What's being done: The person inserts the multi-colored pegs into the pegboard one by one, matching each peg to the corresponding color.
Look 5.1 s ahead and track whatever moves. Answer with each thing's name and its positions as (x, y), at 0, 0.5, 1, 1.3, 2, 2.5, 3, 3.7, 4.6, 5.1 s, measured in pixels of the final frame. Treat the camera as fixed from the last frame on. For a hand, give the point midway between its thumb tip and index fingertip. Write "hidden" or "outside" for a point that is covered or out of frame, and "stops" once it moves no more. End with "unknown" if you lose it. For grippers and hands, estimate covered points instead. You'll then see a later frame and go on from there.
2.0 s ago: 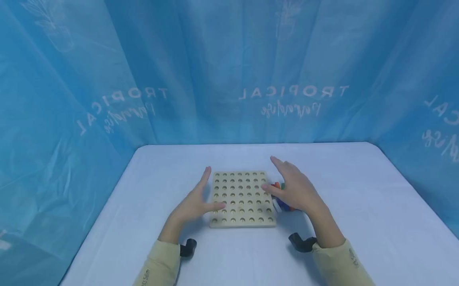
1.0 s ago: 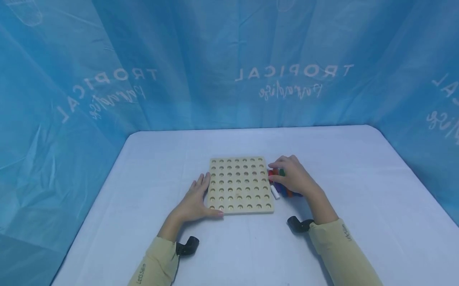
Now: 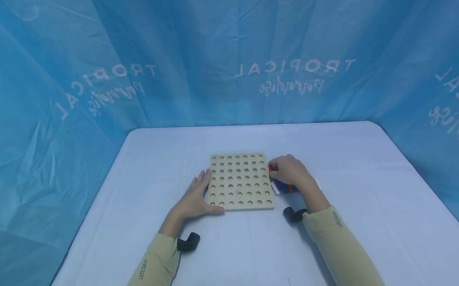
red peg: (271, 168) (272, 167) (270, 157) (264, 151) (255, 149) (255, 149) stops
right hand: (270, 170) (271, 170) (269, 157) (264, 150) (255, 149) (253, 151) (252, 152) (265, 140) (305, 175) (305, 180)

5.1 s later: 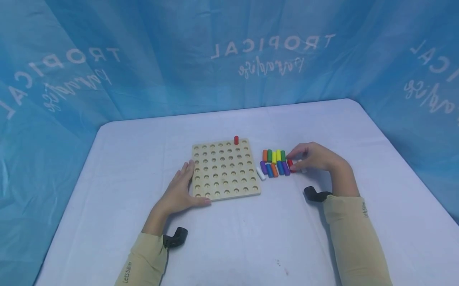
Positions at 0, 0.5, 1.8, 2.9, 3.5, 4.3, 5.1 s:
red peg: (290, 164) (289, 159) (276, 137) (245, 135) (245, 136) stops
right hand: (289, 164) (288, 159) (276, 138) (245, 137) (244, 138) (258, 145) (263, 155)

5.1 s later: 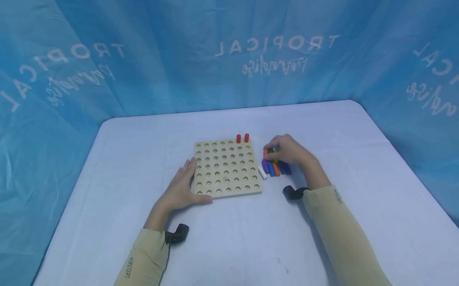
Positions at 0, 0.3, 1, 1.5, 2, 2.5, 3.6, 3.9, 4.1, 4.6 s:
orange peg: (265, 153) (265, 150) (263, 144) (253, 142) (242, 141) (240, 144) stops
right hand: (265, 154) (263, 152) (262, 146) (251, 142) (240, 143) (238, 145) (270, 159) (273, 166) stops

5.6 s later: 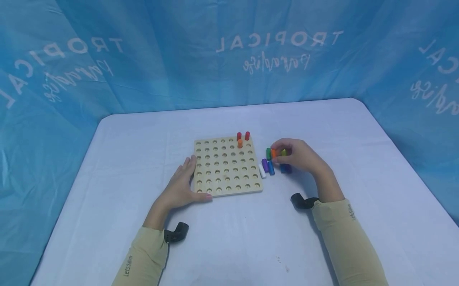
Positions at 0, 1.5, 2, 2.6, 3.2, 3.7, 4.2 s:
orange peg: (274, 153) (252, 138) (250, 140) stops
right hand: (273, 156) (251, 139) (249, 142) (249, 143) (268, 137) (275, 147) (273, 148)

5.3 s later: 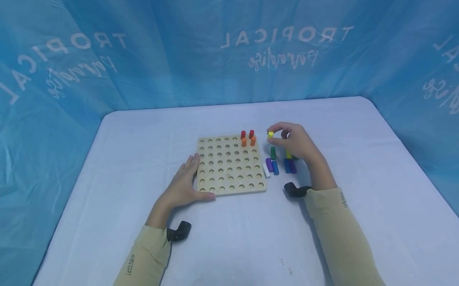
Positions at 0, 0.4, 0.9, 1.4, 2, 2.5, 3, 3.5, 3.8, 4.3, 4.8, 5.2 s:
yellow peg: (270, 135) (256, 141) (247, 147) stops
yellow peg: (289, 155) (289, 155) (289, 155) (289, 155) (289, 155) (289, 155) (288, 151) (285, 145) (282, 141) (271, 140) (256, 146) (256, 146)
right hand: (269, 136) (256, 142) (245, 148) (245, 151) (250, 147) (286, 142) (287, 152) (284, 147) (280, 143) (269, 141) (257, 146) (255, 147)

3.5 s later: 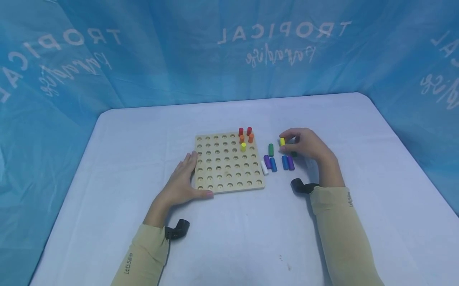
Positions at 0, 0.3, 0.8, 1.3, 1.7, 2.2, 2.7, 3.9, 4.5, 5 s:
yellow peg: (283, 142) (280, 138) (269, 138) (254, 143) stops
green peg: (271, 149) (271, 149) (271, 149) hidden hidden hidden hidden (270, 148) (269, 145) (265, 140)
right hand: (282, 144) (278, 140) (267, 138) (254, 143) (253, 145) (251, 146) (255, 144) (269, 149) (269, 147) (264, 142)

